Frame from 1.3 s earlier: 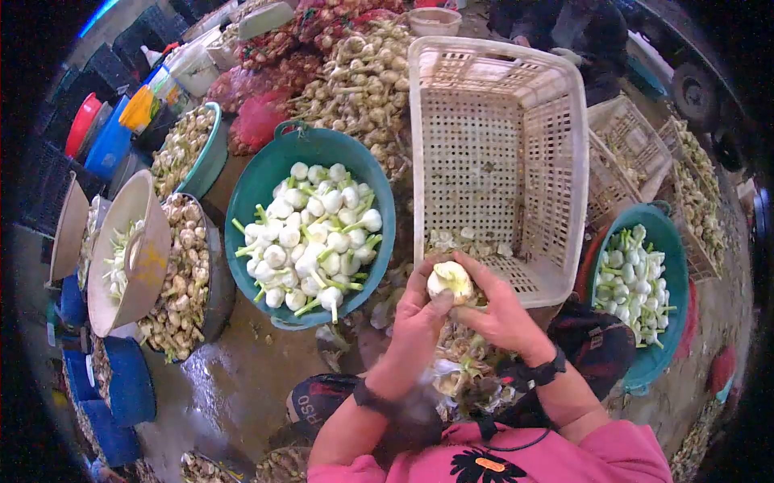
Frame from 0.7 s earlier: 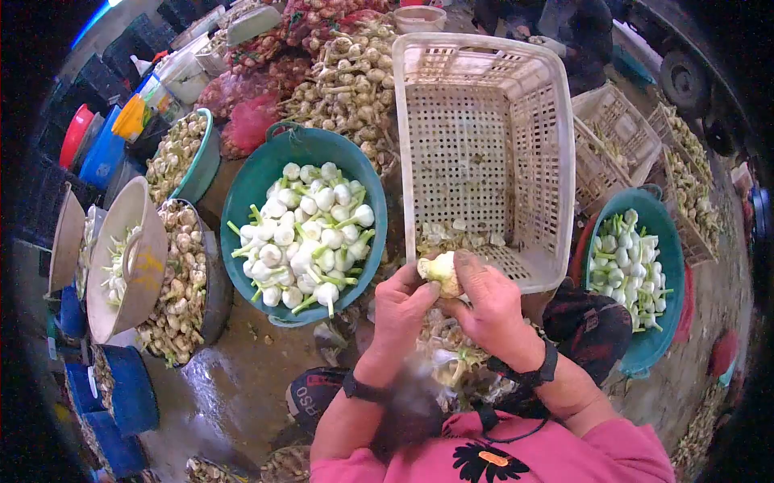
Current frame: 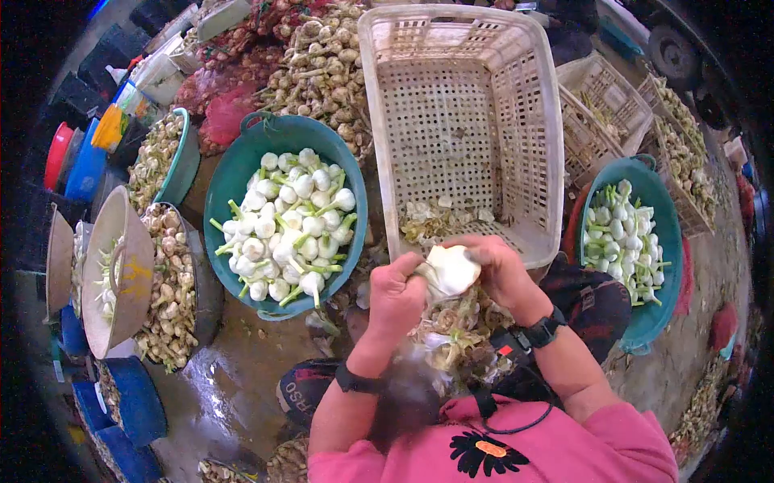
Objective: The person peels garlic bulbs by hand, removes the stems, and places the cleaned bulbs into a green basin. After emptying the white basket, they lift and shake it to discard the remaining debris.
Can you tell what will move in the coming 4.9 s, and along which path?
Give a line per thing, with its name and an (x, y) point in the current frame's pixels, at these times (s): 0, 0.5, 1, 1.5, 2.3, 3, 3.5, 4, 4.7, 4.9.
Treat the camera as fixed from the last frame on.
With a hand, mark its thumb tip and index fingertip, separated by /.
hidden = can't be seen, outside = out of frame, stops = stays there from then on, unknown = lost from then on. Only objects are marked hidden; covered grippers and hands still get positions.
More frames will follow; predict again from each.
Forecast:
garlic bulb: (451, 269) (474, 258) (470, 269) (452, 273) (469, 278) (456, 264) (456, 279) (461, 262) hidden hidden
left hand: (416, 280)/(426, 275) (421, 289)/(435, 281) (466, 285)/(468, 260) (461, 288)/(441, 256) (468, 296)/(466, 260) (434, 261)/(443, 242) (457, 298)/(457, 261) (433, 255)/(457, 254) (433, 262)/(438, 258) (437, 271)/(440, 265)
right hand: (464, 257)/(442, 244) (490, 269)/(478, 231) (473, 283)/(480, 247) (484, 296)/(478, 281) (495, 264)/(494, 266) (481, 269)/(476, 241) (488, 265)/(484, 257) (479, 281)/(477, 239) (499, 211)/(485, 184) (420, 226)/(410, 210)

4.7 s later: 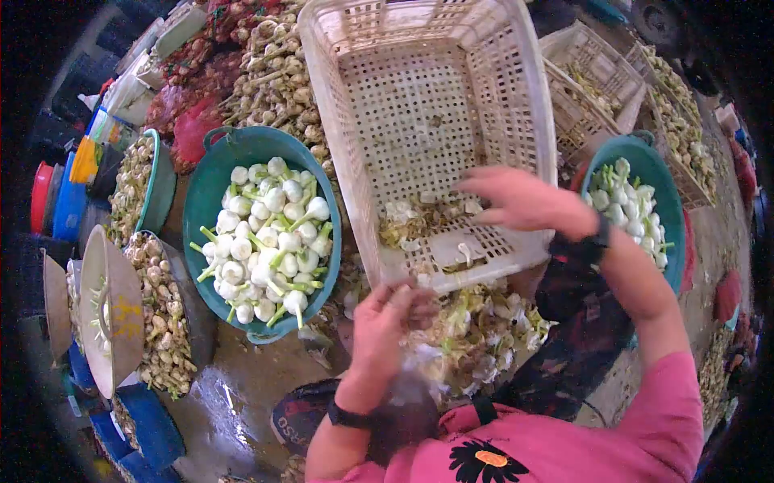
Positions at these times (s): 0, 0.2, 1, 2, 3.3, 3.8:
white perforated plastic basket: (426, 139) (426, 139) (426, 139) (459, 81) hidden hidden
left hand: (407, 291)/(414, 281) (414, 297)/(418, 286) (360, 268)/(360, 259) (371, 169)/(351, 139) (224, 366)/(218, 287) (288, 402)/(205, 345)
right hand: (482, 219)/(464, 187) (399, 232)/(388, 215) (448, 199)/(437, 195) (574, 117)/(571, 124) unknown

